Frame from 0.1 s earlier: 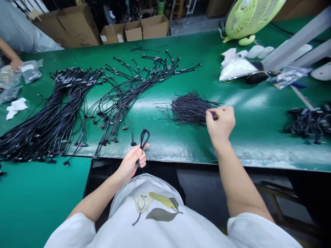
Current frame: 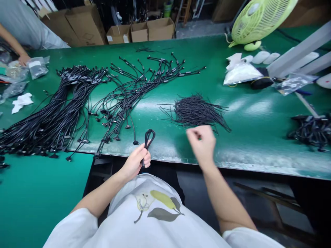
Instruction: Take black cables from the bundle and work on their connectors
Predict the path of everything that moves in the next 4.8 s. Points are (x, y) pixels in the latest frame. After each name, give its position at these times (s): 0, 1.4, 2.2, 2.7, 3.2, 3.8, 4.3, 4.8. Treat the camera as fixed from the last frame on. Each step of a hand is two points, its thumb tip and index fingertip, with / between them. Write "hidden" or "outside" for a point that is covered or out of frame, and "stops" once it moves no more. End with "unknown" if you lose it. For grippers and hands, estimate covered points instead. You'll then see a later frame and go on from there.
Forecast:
black cable with connectors: (147, 145) (146, 150) (145, 151) (150, 150) (156, 141) (161, 150) (155, 159) (157, 142)
thin black twist tie: (195, 134) hidden (146, 150) (151, 150) hidden hidden hidden hidden
left hand: (149, 148)/(153, 141) (147, 160)/(149, 153) (140, 144)/(152, 152) (151, 150)/(154, 144) (158, 147)/(156, 140) (164, 155)/(161, 157) (160, 148)/(166, 158) (158, 146)/(155, 153)

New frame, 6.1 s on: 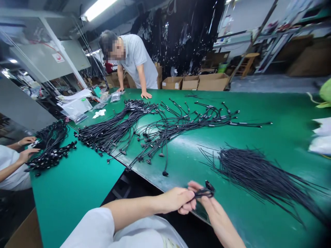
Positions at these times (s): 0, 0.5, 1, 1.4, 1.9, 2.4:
black cable with connectors: (201, 193) outside hidden hidden hidden hidden
black cable with connectors: hidden hidden hidden hidden (148, 154) (126, 136)
left hand: (198, 192)/(195, 208) (167, 178)/(167, 179) (155, 173)/(156, 171) (170, 163)/(168, 157) (135, 182)/(132, 180) (103, 166)/(105, 174)
right hand: (204, 193)/(197, 184) outside unknown

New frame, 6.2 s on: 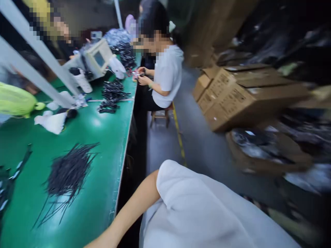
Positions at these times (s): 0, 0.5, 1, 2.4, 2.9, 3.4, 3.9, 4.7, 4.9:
black cable with connectors: hidden hidden outside outside outside (80, 246) outside outside outside
thin black twist tie: hidden hidden hidden (71, 190) (84, 188) hidden hidden outside outside

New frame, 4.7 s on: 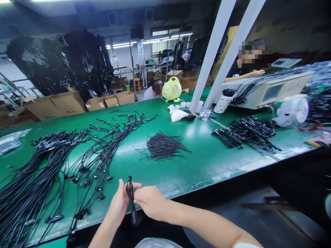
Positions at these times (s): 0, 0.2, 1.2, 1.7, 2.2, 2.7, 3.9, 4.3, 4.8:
black cable with connectors: (131, 198) (139, 184) (159, 182) (225, 129) hidden hidden hidden hidden hidden
black cable with connectors: hidden hidden hidden hidden hidden (117, 190) (122, 184) (122, 203) (130, 187)
thin black twist tie: (133, 192) (140, 181) hidden hidden hidden hidden hidden hidden hidden
left hand: (125, 180)/(141, 191) (141, 188)/(142, 184) (159, 188)/(160, 184) (134, 193)/(133, 191) (100, 190)/(99, 182) (109, 214)/(115, 215) (95, 214)/(107, 214) (109, 192)/(117, 188) (124, 188)/(131, 199)
right hand: (136, 196)/(139, 202) (141, 183)/(144, 190) (158, 167)/(156, 174) (219, 129)/(225, 136) unknown

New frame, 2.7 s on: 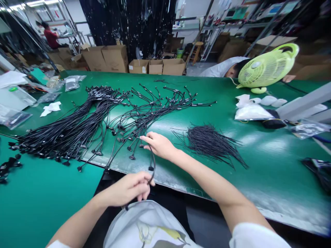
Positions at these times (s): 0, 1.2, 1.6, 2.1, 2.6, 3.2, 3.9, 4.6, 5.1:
black cable with connectors: (153, 162) (162, 161) (158, 178) (169, 167) (175, 172) (179, 183) (167, 184) (165, 185) (160, 183)
left hand: (146, 181)/(150, 183) (137, 175)/(145, 181) (150, 163)/(156, 162) (162, 166)/(164, 176) (174, 181)/(175, 177) (182, 178)/(180, 187) (170, 185)/(165, 191) (166, 188)/(157, 190) (161, 186)/(158, 188)
right hand: (147, 145)/(144, 139) (189, 154)/(188, 153) (173, 194)/(178, 198) (176, 157)/(172, 167) (175, 163)/(173, 163) (189, 152)/(184, 154) (165, 188)/(167, 185) (171, 176)/(173, 172) (231, 152)/(225, 152)

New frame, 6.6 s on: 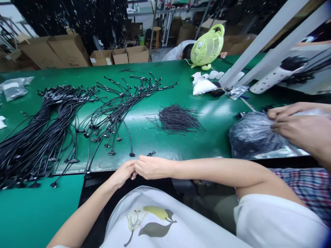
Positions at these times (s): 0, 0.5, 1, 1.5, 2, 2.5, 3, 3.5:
black cable with connectors: (142, 161) (134, 141) (133, 153) (138, 150) (136, 152) (123, 151) (122, 156) (120, 158)
thin black twist tie: (153, 140) (133, 145) (136, 148) (139, 152) hidden hidden hidden hidden
left hand: (142, 165)/(138, 170) (137, 151)/(138, 145) (136, 152)/(142, 159) (141, 155)/(143, 147) (136, 150)/(142, 155) (116, 143)/(126, 143) (108, 140)/(112, 140) (110, 137)/(110, 137)
right hand: (137, 170)/(141, 168) (134, 152)/(135, 151) (137, 153)/(138, 155) (140, 149)/(141, 155) (145, 139)/(142, 133) (126, 162)/(127, 157) (125, 161)/(125, 159) (120, 166)/(127, 167)

